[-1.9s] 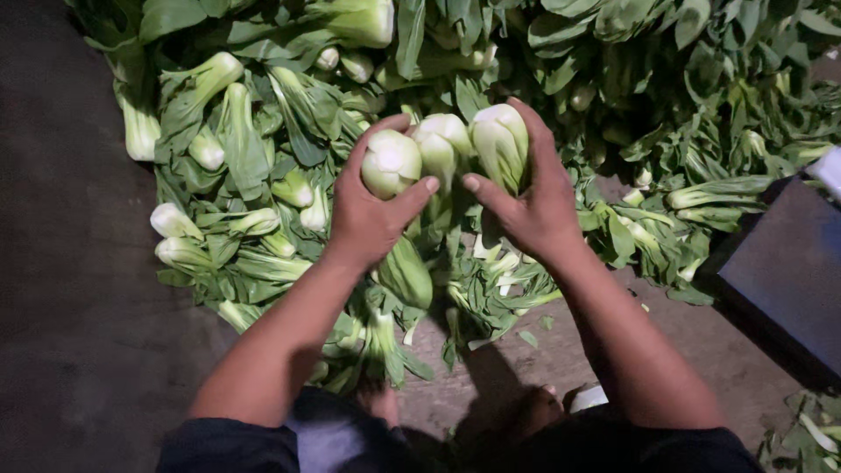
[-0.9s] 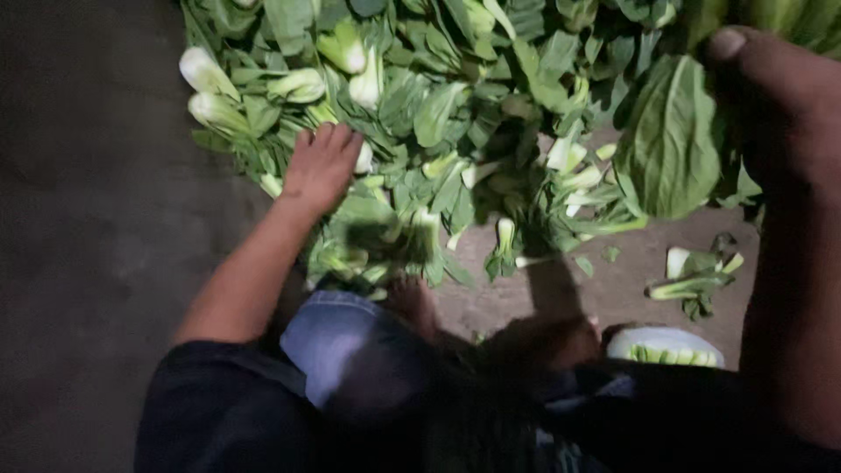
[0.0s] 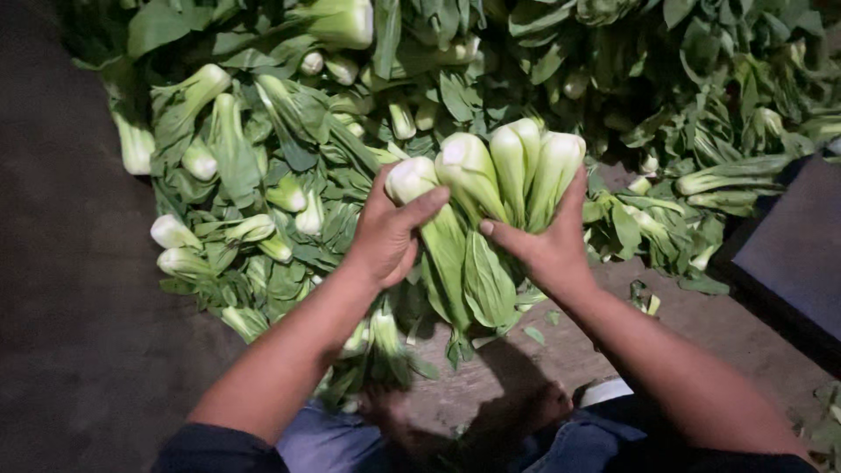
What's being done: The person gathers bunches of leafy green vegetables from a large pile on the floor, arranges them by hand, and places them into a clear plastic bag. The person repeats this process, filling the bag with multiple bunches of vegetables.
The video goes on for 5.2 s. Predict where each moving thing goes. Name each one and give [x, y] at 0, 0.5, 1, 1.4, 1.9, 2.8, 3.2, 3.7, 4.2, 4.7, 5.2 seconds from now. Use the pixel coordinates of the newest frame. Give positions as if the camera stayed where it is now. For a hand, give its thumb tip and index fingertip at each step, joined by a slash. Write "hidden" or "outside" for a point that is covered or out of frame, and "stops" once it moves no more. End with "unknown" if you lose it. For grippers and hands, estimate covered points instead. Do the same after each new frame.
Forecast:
fan-shaped bunch of bok choy: [486, 204] [498, 182] [670, 268] [774, 385] outside outside outside [632, 434] outside [637, 399] [643, 397]
clear plastic bag: [605, 393] [605, 393] [605, 393] [605, 393] [622, 399] [660, 413] [703, 399] [703, 399] [655, 390] [637, 386] [631, 383]
left hand: [439, 195]/[422, 163] [483, 173]/[451, 122] [667, 246]/[671, 196] [793, 355]/[787, 302] outside/[749, 418] [641, 367]/[670, 358] [604, 457]/[604, 450] [629, 426]/[627, 397] [596, 403]/[602, 401] [574, 345]/[568, 333] [558, 340]/[559, 325]
right hand: [488, 223]/[559, 148] [499, 208]/[569, 137] [707, 296]/[803, 267] [789, 417]/outside outside outside outside [607, 456]/[685, 454] outside [625, 423]/[680, 380] [628, 415]/[683, 381]

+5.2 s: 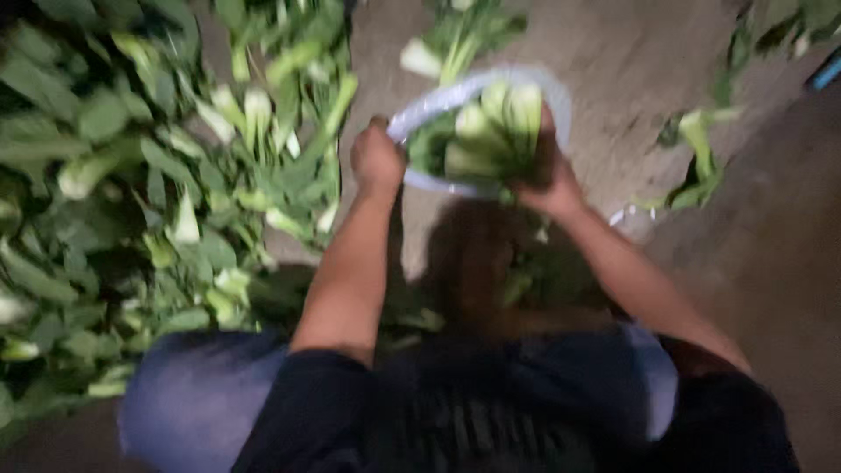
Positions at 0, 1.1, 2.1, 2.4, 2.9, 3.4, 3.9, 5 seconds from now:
fan-shaped bunch of bok choy: [499, 138] [497, 139] [453, 139] [447, 137] [442, 142] [447, 138] [448, 134] [456, 135]
clear plastic bag: [481, 131] [476, 132] [478, 127] [480, 129] [476, 134] [480, 133] [485, 128] [489, 113]
left hand: [397, 132]/[387, 112] [389, 142]/[362, 127] [387, 136]/[363, 105] [393, 148]/[369, 99] [388, 136]/[358, 106] [392, 108]/[379, 91] [419, 102]/[412, 73] [421, 54]/[414, 35]
right hand: [492, 173]/[536, 78] [496, 170]/[536, 92] [462, 173]/[477, 85] [455, 166]/[459, 73] [461, 180]/[469, 98] [459, 177]/[480, 97] [448, 152]/[460, 85] [440, 103]/[438, 58]

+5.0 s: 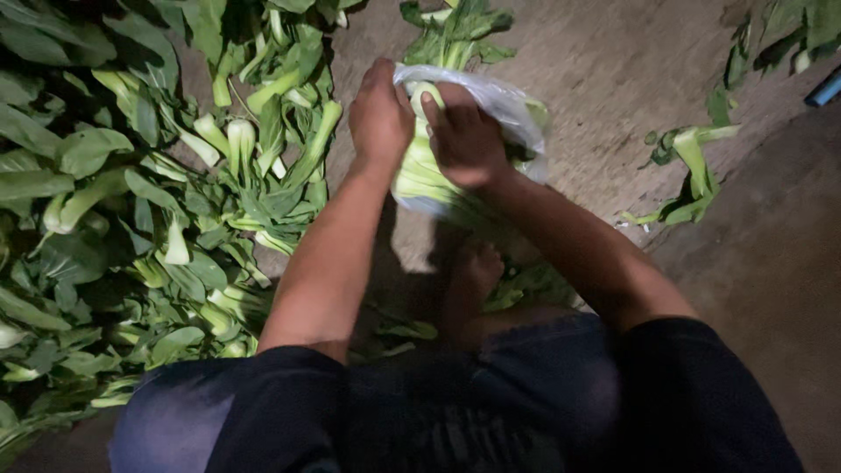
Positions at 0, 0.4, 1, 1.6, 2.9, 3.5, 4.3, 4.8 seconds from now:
fan-shaped bunch of bok choy: [440, 155] [441, 159] [441, 152] [427, 169] [431, 177] [427, 174] [398, 203] [251, 276]
clear plastic bag: [470, 138] [468, 142] [473, 141] [463, 150] [463, 161] [466, 159] [408, 173] [408, 173]
left hand: [402, 73]/[395, 55] [410, 95]/[401, 69] [407, 87]/[405, 66] [390, 168]/[387, 151] [392, 180]/[391, 175] [398, 85]/[390, 77] [215, 197]/[206, 164] outside
right hand: [424, 122]/[419, 80] [422, 125]/[431, 79] [417, 128]/[429, 83] [407, 152]/[422, 102] [406, 201]/[405, 150] [404, 145]/[418, 84] [401, 127]/[413, 81] [21, 258]/outside

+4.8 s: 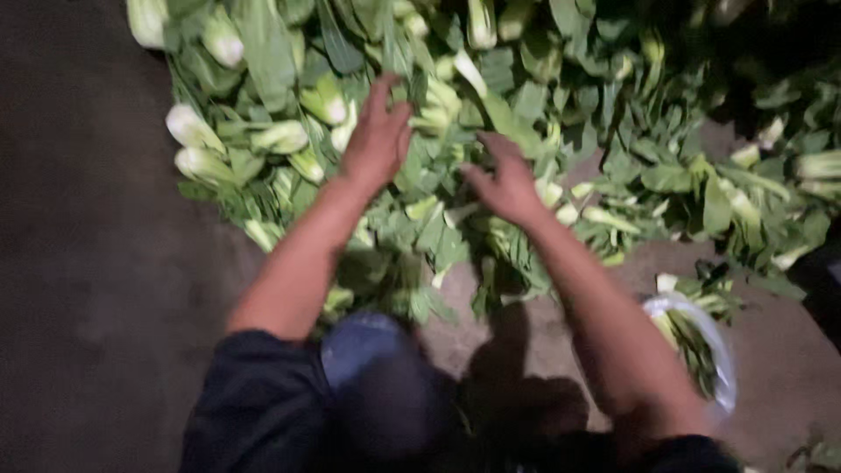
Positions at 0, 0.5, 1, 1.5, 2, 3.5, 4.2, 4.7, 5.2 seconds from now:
round bunch of bok choy: hidden [601, 206] [630, 36] [679, 195] [616, 164] [530, 160] [574, 116] [641, 41] [505, 70]
left hand: [414, 122]/[411, 91] [455, 113]/[462, 91] [583, 60]/[619, 0] [463, 130]/[471, 117] [554, 181]/[588, 141] [509, 178]/[530, 110] [590, 165]/[614, 55] outside outside
right hand: [460, 164]/[474, 137] [568, 203]/[588, 202] [590, 58]/[647, 39] [649, 185]/[687, 170] [570, 161]/[638, 132] [527, 195]/[581, 115] [522, 188]/[646, 54] [553, 86]/outside [446, 103]/outside

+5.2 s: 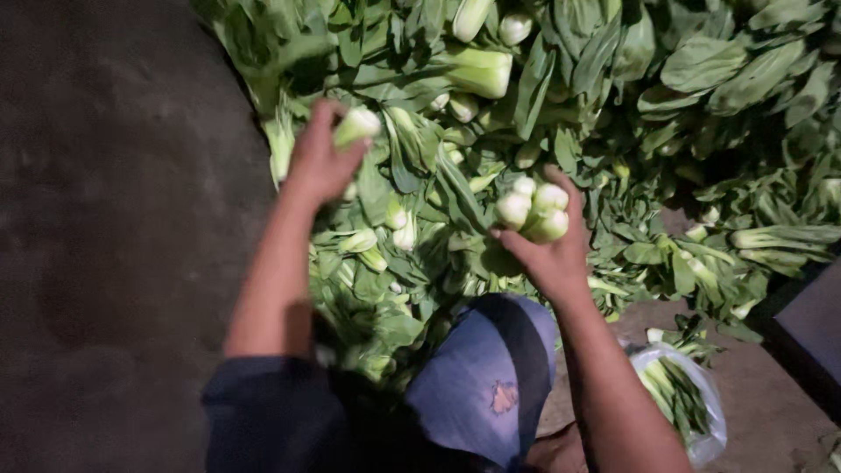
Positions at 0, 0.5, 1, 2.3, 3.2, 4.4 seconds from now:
round bunch of bok choy: [534, 213] [547, 191] [585, 222] [526, 250] [571, 220] [572, 260]
left hand: [376, 139]/[352, 108] [435, 177]/[437, 145] [311, 195]/[275, 157] [523, 264]/[517, 211] [401, 197]/[396, 166] [556, 304]/[566, 212]
right hand: [495, 233]/[542, 170] [514, 213]/[573, 160] [549, 238]/[609, 191] [503, 279]/[544, 219] [527, 243]/[607, 197] [558, 289]/[622, 239]

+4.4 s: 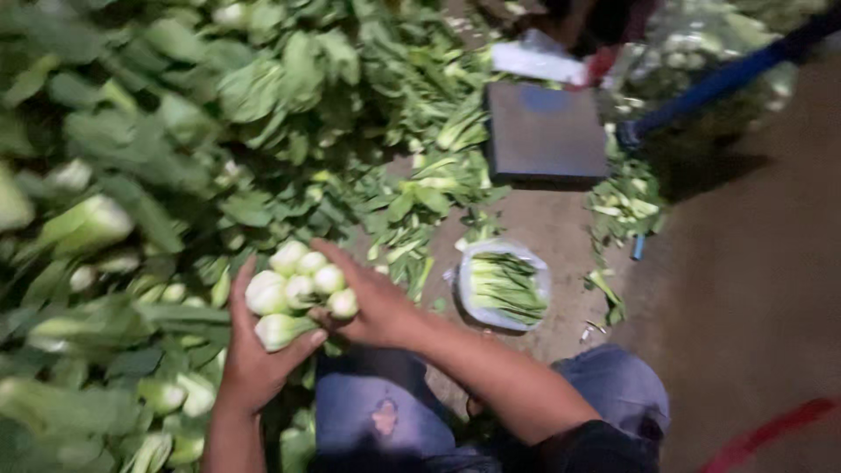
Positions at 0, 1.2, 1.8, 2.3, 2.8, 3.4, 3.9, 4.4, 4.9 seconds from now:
round bunch of bok choy: [300, 292] [354, 253] [375, 256] [368, 264] [371, 252] [415, 251] [380, 280] [378, 291] [388, 296]
left hand: [320, 335]/[258, 265] [368, 274]/[322, 223] [382, 313]/[336, 220] [392, 301]/[322, 223] [322, 299]/[286, 227] outside [283, 354]/[235, 312] [374, 336]/[321, 267] [386, 336]/[353, 268]
right hand: [315, 319]/[317, 243] [379, 289]/[392, 208] [387, 275]/[405, 207] [388, 325]/[403, 218] [356, 309]/[377, 221] [407, 299]/[425, 214] [377, 324]/[405, 238] [369, 333]/[415, 247] [402, 322]/[416, 254]

